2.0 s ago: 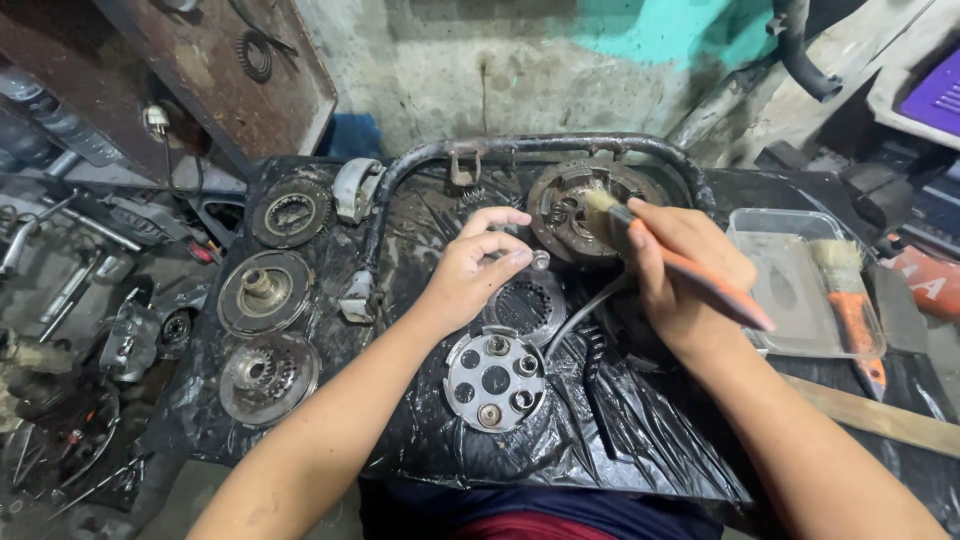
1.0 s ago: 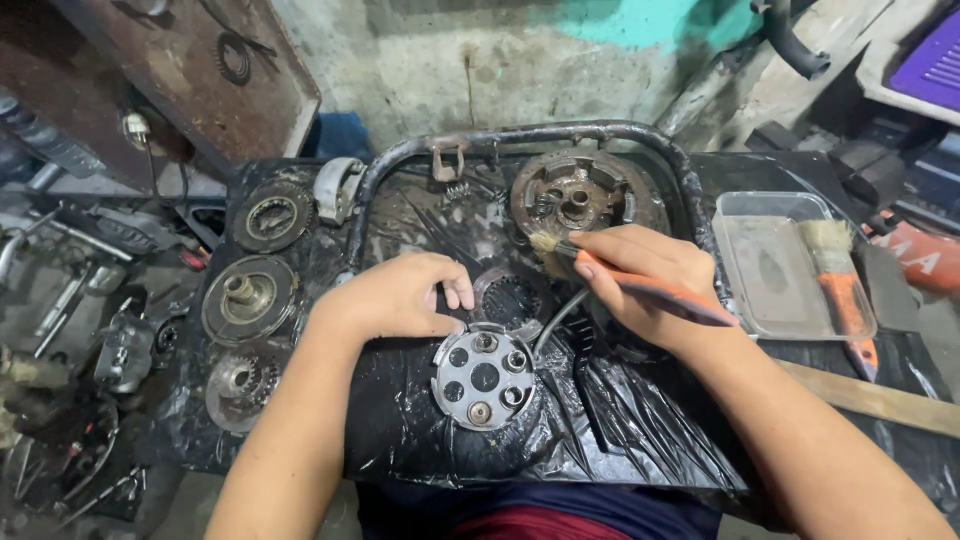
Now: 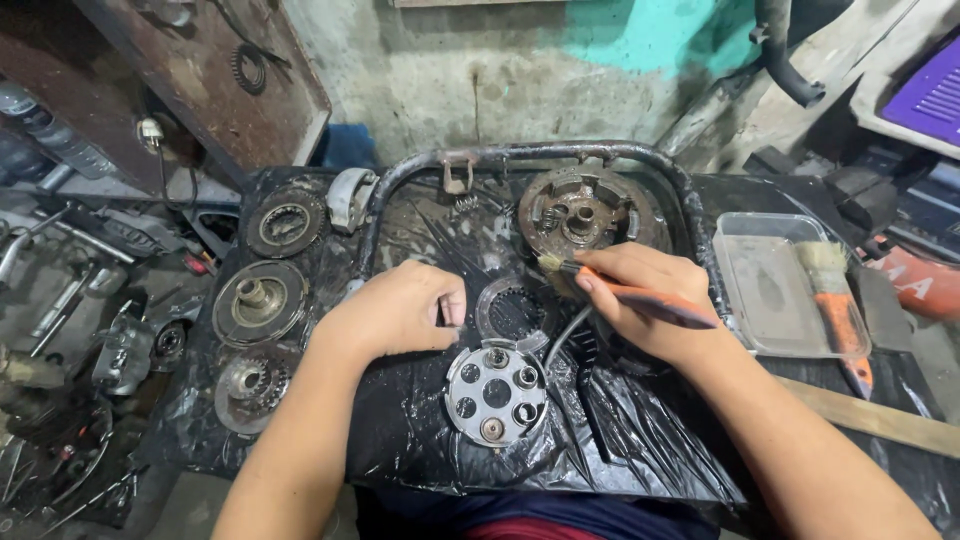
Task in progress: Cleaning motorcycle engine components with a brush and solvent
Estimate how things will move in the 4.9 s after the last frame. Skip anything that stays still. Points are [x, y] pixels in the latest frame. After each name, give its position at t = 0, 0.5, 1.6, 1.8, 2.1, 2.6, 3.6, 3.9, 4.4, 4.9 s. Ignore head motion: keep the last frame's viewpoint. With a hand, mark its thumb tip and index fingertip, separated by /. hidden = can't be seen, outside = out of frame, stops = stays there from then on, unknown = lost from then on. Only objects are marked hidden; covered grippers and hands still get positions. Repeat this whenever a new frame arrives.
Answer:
orange-handled paintbrush: [624, 291] [627, 293] [628, 291] [629, 294] [630, 292] [651, 282] [703, 271] [708, 268] [709, 262] [702, 263]
small metal coil spring: [451, 333] hidden hidden [455, 411] stops
left hand: [449, 342]/[447, 329] [464, 419]/[441, 436] [435, 434]/[452, 439] [442, 457]/[473, 409] [459, 435]/[469, 414] [453, 398]/[471, 358] [480, 225]/[486, 209] [456, 230]/[479, 210] [489, 239]/[505, 196] [528, 249]/[526, 200]
right hand: [583, 272]/[575, 264] [589, 273]/[581, 263] [596, 269]/[582, 262] [594, 271]/[580, 263] [597, 269]/[583, 260] [623, 255]/[603, 248] [678, 241]/[664, 218] [685, 234]/[667, 218] [698, 221]/[670, 218] [689, 223]/[663, 221]

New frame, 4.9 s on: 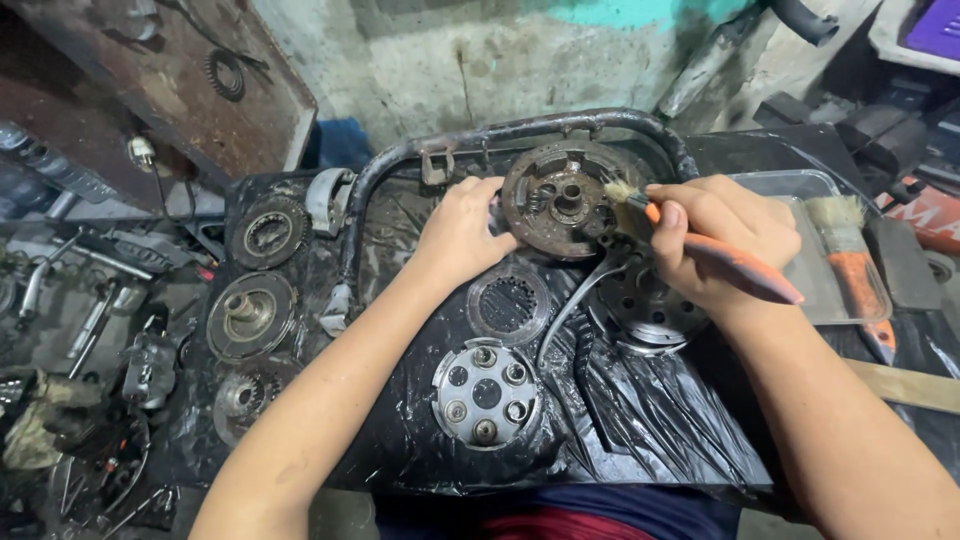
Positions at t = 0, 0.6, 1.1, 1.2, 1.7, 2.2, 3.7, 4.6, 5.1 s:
orange-handled paintbrush: [694, 240] [784, 190] [829, 142] [820, 147] [859, 133] [689, 195] [697, 219] [663, 206] [559, 196]
small metal coil spring: hidden [477, 250] [469, 248] [467, 249] [461, 257] [461, 261] [463, 260] [462, 264] [481, 240]
left hand: [518, 236]/[512, 185] [483, 259]/[481, 253] [477, 259]/[483, 238] [484, 264]/[473, 242] [476, 267]/[472, 257] [467, 273]/[480, 253] [482, 268]/[481, 256] [482, 279]/[478, 258] [488, 246]/[493, 221]
right hand: [676, 198]/[650, 198] [762, 142]/[741, 156] [794, 122]/[819, 175] [775, 139]/[822, 197] [825, 95]/[835, 151] [652, 156]/[662, 171] [622, 222]/[605, 220] [576, 207]/[586, 262] [501, 246]/[524, 257]

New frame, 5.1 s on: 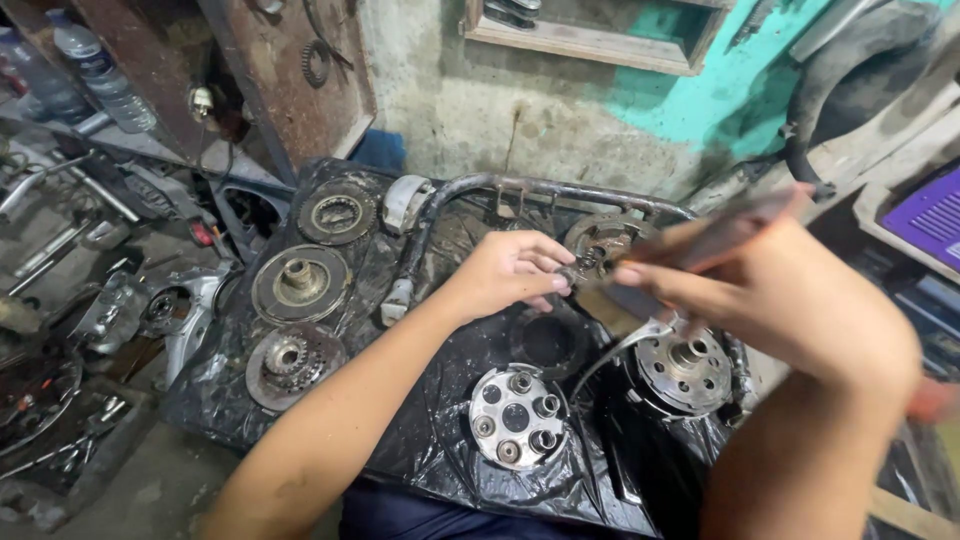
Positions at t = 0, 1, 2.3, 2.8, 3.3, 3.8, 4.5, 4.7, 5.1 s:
orange-handled paintbrush: [682, 258] [647, 200] [637, 196] [640, 191] [605, 211] [620, 212] [633, 193] [628, 255] [622, 228]
small metal coil spring: [569, 278] [559, 256] [556, 255] [557, 256] hidden hidden [560, 269] stops
left hand: [565, 285]/[571, 264] [553, 263]/[551, 213] [551, 259]/[542, 203] [553, 260]/[543, 207] [546, 262]/[551, 238] [547, 263]/[539, 207] [556, 273]/[551, 217] stops
right hand: [623, 285]/[627, 300] [599, 211]/[601, 208] [598, 204]/[629, 235] [616, 197]/[651, 229] [557, 219]/[553, 207] [577, 223]/[582, 233] [588, 194]/[588, 187] [607, 274]/[635, 304] [586, 239]/[598, 273]

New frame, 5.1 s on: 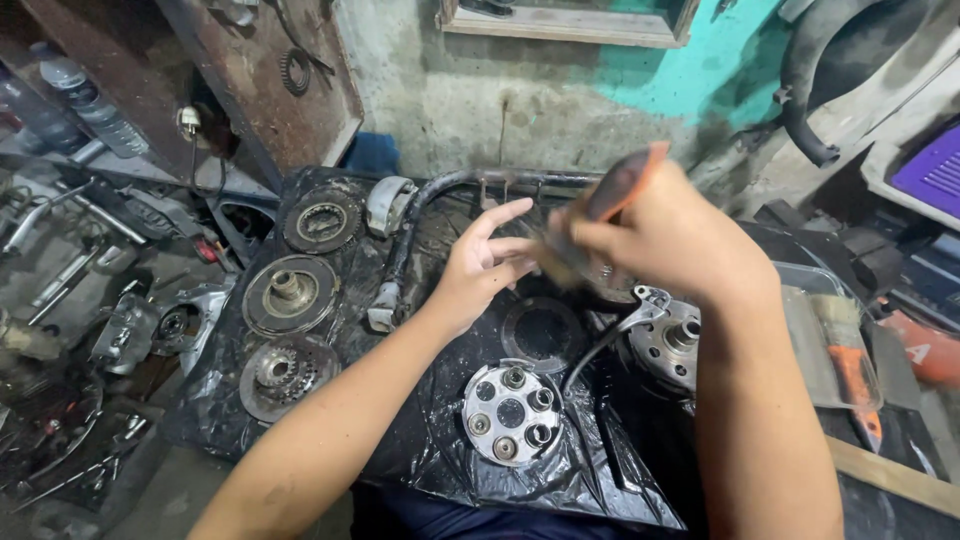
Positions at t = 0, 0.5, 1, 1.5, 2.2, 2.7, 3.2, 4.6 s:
orange-handled paintbrush: [597, 213] [600, 228] [595, 222] [592, 200] [591, 240] [585, 218] [576, 214] [606, 215]
small metal coil spring: [542, 255] [540, 252] hidden hidden [539, 253] [523, 235] [525, 240] [535, 252]
left hand: [537, 261]/[530, 203] [534, 256]/[524, 200] [537, 265]/[530, 209] [535, 260]/[530, 210] [534, 257]/[530, 214] [514, 244]/[522, 222] [519, 244]/[535, 223] [529, 252]/[549, 234]
right hand: [562, 228]/[575, 261] [570, 244]/[615, 286] [572, 242]/[592, 276] [556, 208]/[574, 241] [558, 260]/[604, 279] [541, 243]/[544, 247] [550, 233]/[548, 238] [582, 232]/[571, 238]

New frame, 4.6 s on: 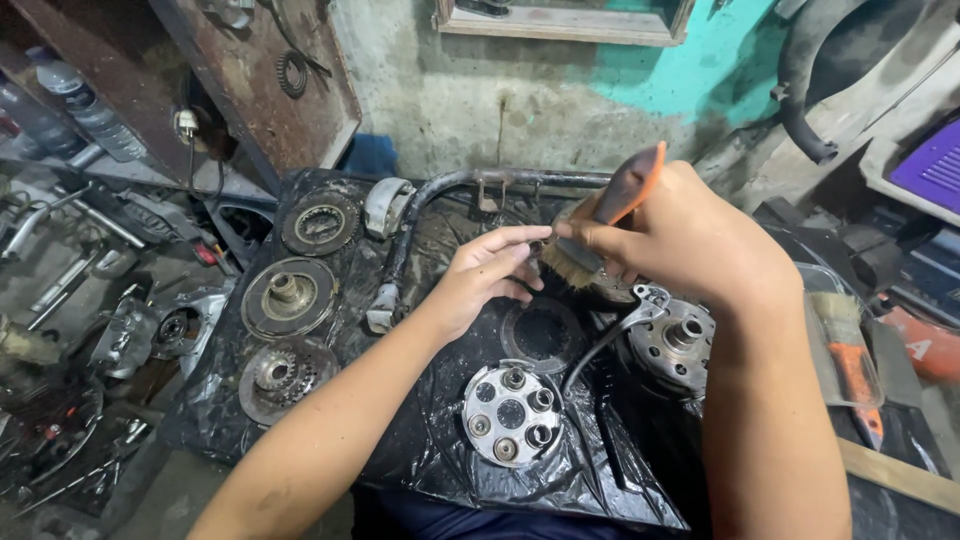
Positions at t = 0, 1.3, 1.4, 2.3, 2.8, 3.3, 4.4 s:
orange-handled paintbrush: [605, 214] [621, 245] [638, 219] [652, 203] [636, 293] [631, 308] [624, 317]
small metal coil spring: [534, 252] [557, 273] [555, 269] [549, 259] hidden hidden hidden
left hand: [528, 252]/[548, 234] [545, 285]/[556, 255] [546, 286]/[555, 255] [545, 272]/[551, 239] [550, 265]/[567, 255] [550, 269]/[565, 255] [555, 285]/[571, 271]
right hand: [580, 231]/[570, 238] [582, 276]/[625, 290] [593, 248]/[631, 273] [613, 198]/[607, 192] [580, 280]/[576, 260] [580, 294]/[602, 303] [579, 301]/[582, 308]

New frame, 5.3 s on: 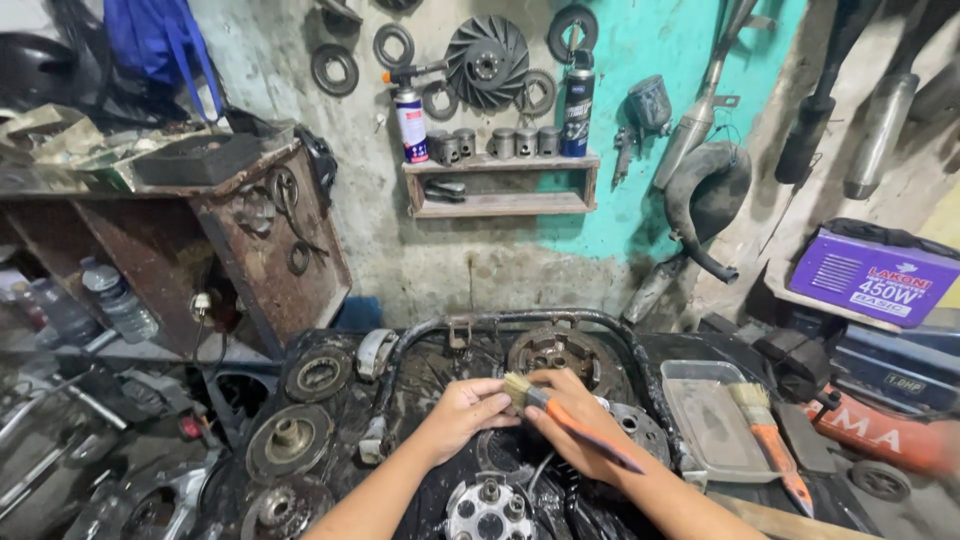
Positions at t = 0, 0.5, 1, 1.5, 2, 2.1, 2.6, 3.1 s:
right hand: [531, 412]/[521, 403] [531, 411]/[530, 405] [531, 408]/[521, 405] [538, 404]/[523, 401] [537, 398]/[545, 417] [533, 407]/[559, 432] [543, 403]/[519, 383] [534, 409]/[519, 379]

